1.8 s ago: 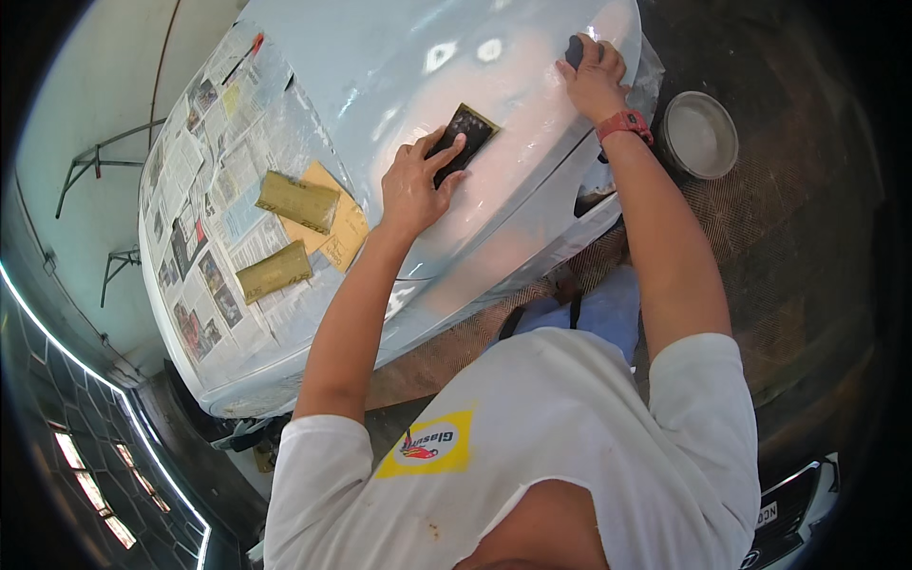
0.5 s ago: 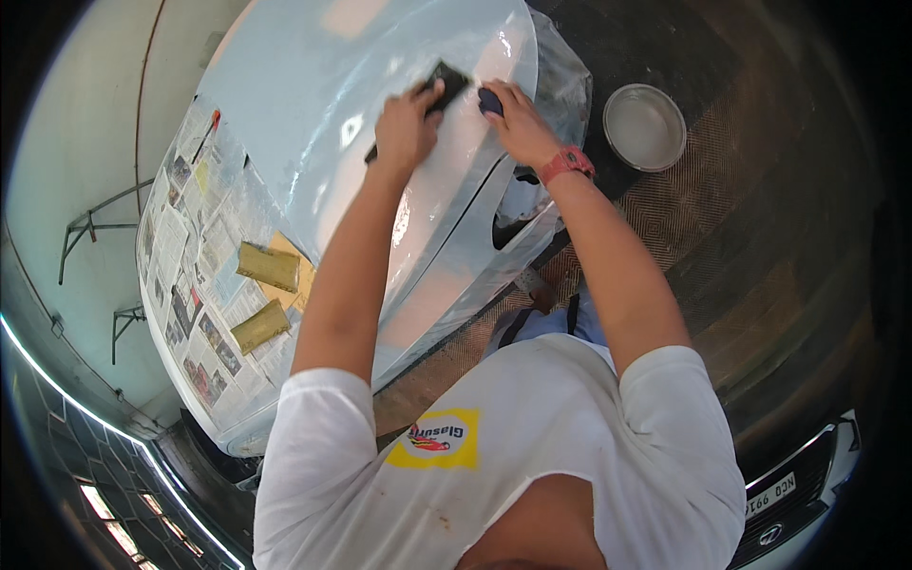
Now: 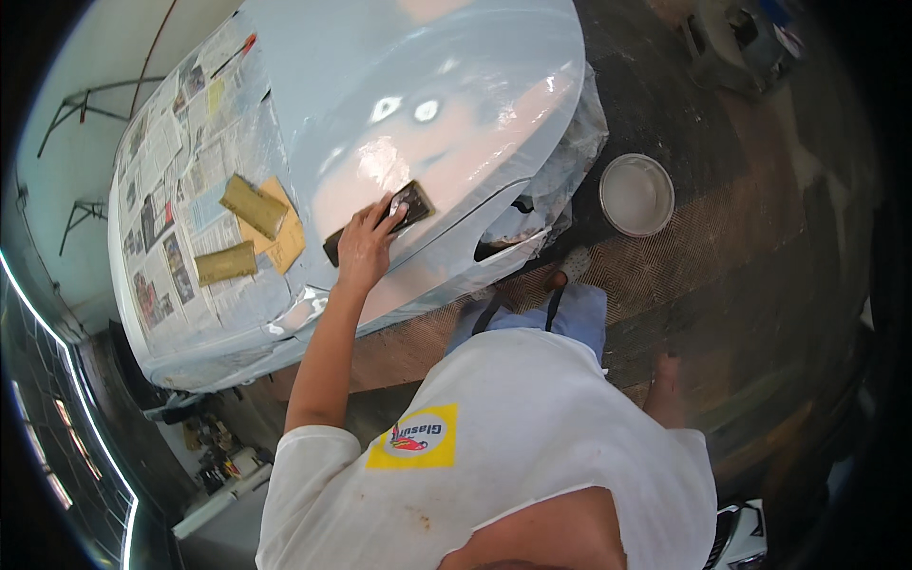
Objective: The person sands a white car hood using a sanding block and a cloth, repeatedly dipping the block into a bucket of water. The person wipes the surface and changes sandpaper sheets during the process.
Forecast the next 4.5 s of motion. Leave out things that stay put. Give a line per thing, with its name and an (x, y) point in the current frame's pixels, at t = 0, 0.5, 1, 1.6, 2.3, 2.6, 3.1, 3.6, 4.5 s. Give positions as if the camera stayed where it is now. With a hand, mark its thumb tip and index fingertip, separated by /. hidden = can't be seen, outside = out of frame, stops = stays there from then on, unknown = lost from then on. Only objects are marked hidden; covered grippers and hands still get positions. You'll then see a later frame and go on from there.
black sanding block: (385, 221) (341, 238) (363, 229) (357, 251) (455, 192) (366, 221) (384, 206) (355, 220) (365, 224)
dark blue cloth: (545, 195) (416, 197) (339, 140) (338, 129) (341, 128) (335, 131) stops
olive-backed sandpaper sheet: (393, 214) (337, 236) (359, 226) (354, 251) (451, 192) (363, 221) (380, 206) (352, 220) (362, 224)
left hand: (390, 239)/(403, 210) (386, 202)/(405, 163) (340, 152)/(338, 132) (336, 140)/(336, 117) (339, 139)/(337, 116) (332, 140)/(330, 118) stops
right hand: (660, 354)/(673, 354) (449, 220)/(456, 179) (393, 198)/(445, 176) (389, 223)/(413, 188) (493, 159)/(535, 142) (406, 195)/(429, 160) (428, 173)/(452, 141) (400, 190)/(418, 157) (407, 198)/(421, 164)

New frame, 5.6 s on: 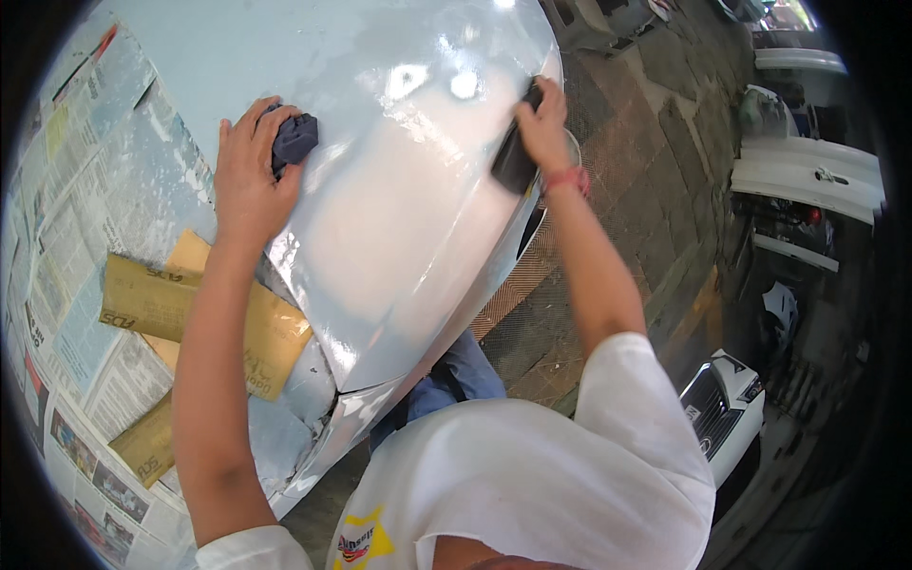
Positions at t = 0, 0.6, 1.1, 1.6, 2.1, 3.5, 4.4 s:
black sanding block: (520, 142) (549, 111) (532, 109) (548, 91) (555, 94) (531, 150) (536, 166)
dark blue cloth: (292, 140) (285, 144) (271, 162) (272, 156) (274, 149) (283, 138) (292, 133)
olive-backed sandpaper sheet: (517, 142) (546, 111) (529, 109) (546, 91) (552, 94) (529, 149) (532, 165)
left hand: (288, 155)/(292, 111) (282, 158)/(287, 117) (271, 174)/(272, 135) (272, 168)/(276, 131) (276, 160)/(280, 125) (285, 145)/(288, 107) (295, 138)/(294, 101)
right hand: (516, 105)/(537, 77) (547, 79)/(562, 60) (522, 80)/(534, 51) (543, 62)/(553, 41) (552, 65)/(563, 49) (533, 117)/(556, 92) (538, 133)/(562, 110)

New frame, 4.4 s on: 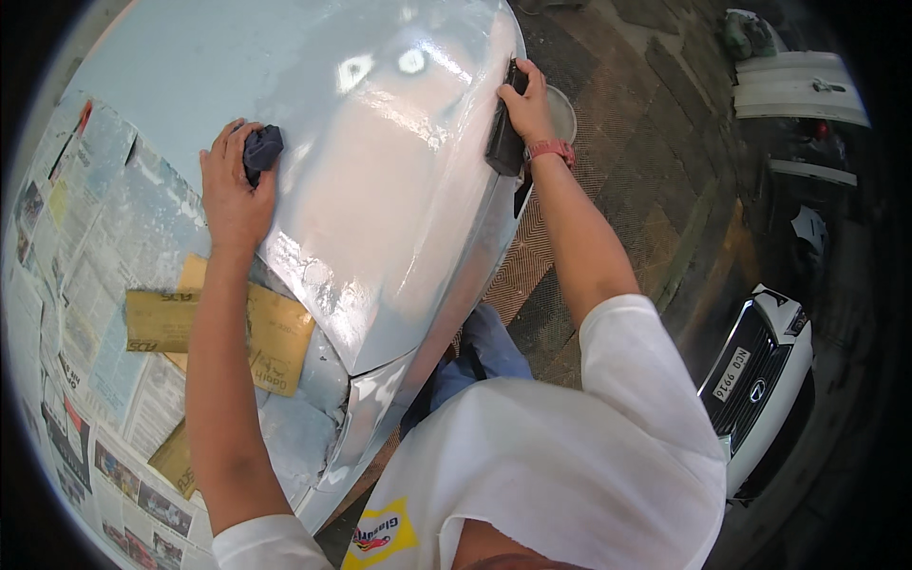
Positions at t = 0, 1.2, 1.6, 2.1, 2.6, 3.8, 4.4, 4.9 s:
black sanding block: (507, 123) (496, 98) (483, 96) (500, 47) (499, 42) (397, 267) (415, 254) (440, 263)
dark blue cloth: (261, 151) (244, 174) (242, 178) (248, 169) (253, 167) (262, 152) (263, 142) (268, 141)
olive-backed sandpaper sheet: (503, 123) (494, 98) (480, 96) (498, 48) (496, 43) (391, 268) (412, 255) (436, 263)
left hand: (265, 155)/(255, 123) (250, 181)/(243, 147) (251, 185)/(242, 151) (251, 181)/(246, 146) (256, 177)/(249, 143) (263, 158)/(252, 127) (265, 152)/(254, 122) (272, 147)/(260, 116)
right hand: (499, 90)/(517, 62) (485, 73)/(494, 40) (473, 67)/(479, 34) (480, 22)/(490, 2) (486, 14)/outside (391, 204)/(408, 150) (408, 204)/(421, 154) (431, 231)/(427, 181)

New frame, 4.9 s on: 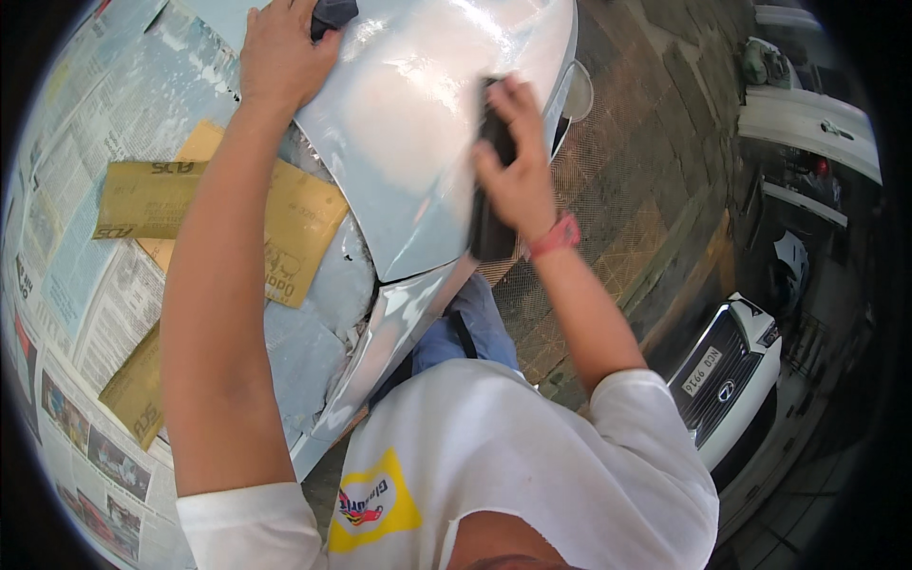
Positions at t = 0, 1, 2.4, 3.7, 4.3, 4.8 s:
black sanding block: (494, 174) (535, 142) (541, 120) (468, 136) (520, 58) (531, 24)
olive-backed sandpaper sheet: (490, 174) (531, 142) (537, 120) (464, 134) (521, 55) (531, 21)
left hand: (336, 20)/outside (340, 15)/outside (332, 22)/outside (319, 29)/outside (313, 39)/(313, 3) (303, 49)/(305, 15)
right hand: (490, 140)/(500, 88) (535, 108)/(556, 78) (539, 88)/(559, 63) (468, 92)/(492, 50) (519, 26)/outside outside

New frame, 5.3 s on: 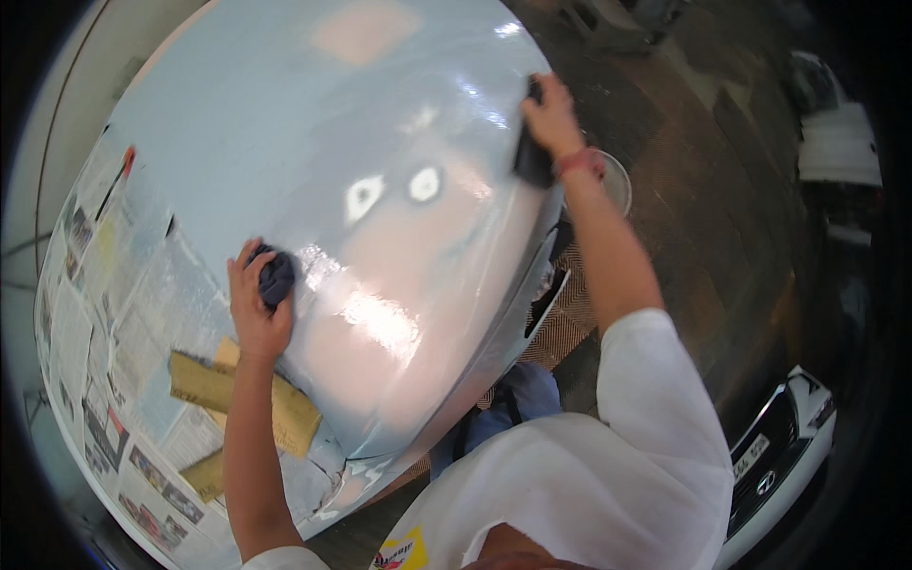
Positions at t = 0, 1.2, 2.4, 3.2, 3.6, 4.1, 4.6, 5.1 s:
black sanding block: (536, 137) (495, 419) (525, 424) (577, 438) (617, 401) (578, 395) (520, 435) (526, 428)
olive-backed sandpaper sheet: (533, 137) (498, 398) (144, 423) (163, 420) stops
olive-backed sandpaper sheet: (225, 389) (225, 389) (225, 389) (361, 383) (587, 390) (575, 393) (519, 433) (523, 421)
left hand: (287, 279)/(278, 249) (459, 448)/(479, 378) (161, 437)/(141, 431) (360, 421)/(341, 402) (585, 408)/(578, 379) (583, 411)/(563, 383) (544, 444)/(503, 427) (557, 443)/(516, 427)
right hand: (530, 105)/(544, 78) (499, 403)/(515, 353) (531, 444)/(542, 418) (571, 465)/(588, 427) (614, 429)/(630, 399) (598, 416)/(596, 384) (553, 444)/(532, 417) (562, 449)/(546, 418)

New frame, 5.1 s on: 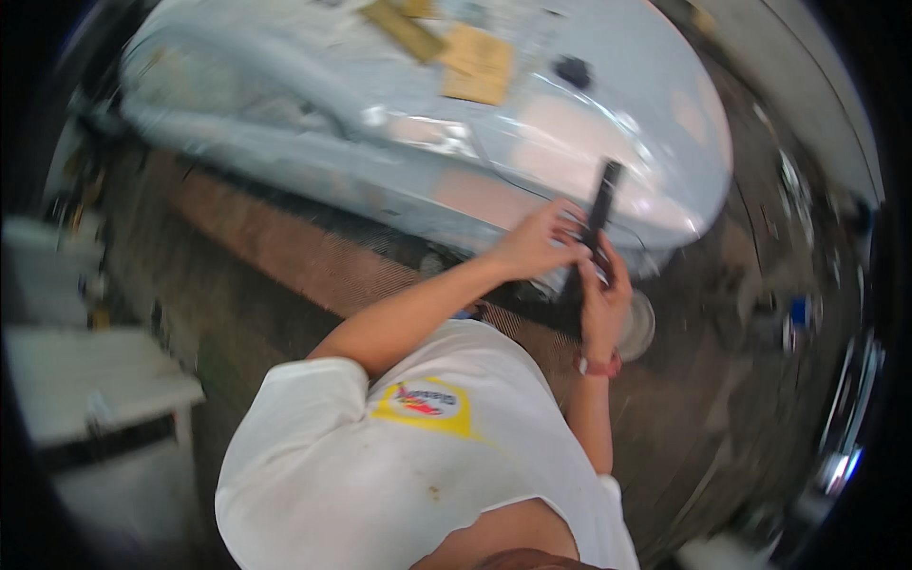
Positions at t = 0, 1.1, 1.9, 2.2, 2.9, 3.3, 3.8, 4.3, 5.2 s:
black sanding block: (600, 217) (582, 205) (558, 213) (560, 203) (556, 186) (559, 195) (567, 212) (575, 291) (576, 443)
olive-backed sandpaper sheet: (597, 217) (580, 204) (555, 211) (562, 202) (555, 186) (557, 195) (570, 211) (562, 232) (574, 393)
left hand: (585, 256)/(583, 221) (550, 228)/(563, 199) (536, 191)/(558, 189) (534, 198)/(560, 174) (549, 181)/(566, 175) (545, 198)/(568, 187) (535, 223)/(559, 207) (555, 225)/(582, 204) (581, 386)/(579, 391)
right hand: (585, 260)/(601, 235) (586, 207)/(576, 231) (600, 207)/(578, 227) (590, 212)/(583, 211) (577, 188)/(578, 190) (580, 195)/(579, 203) (590, 222)/(574, 229) (628, 297)/(610, 283) (584, 433)/(591, 415)

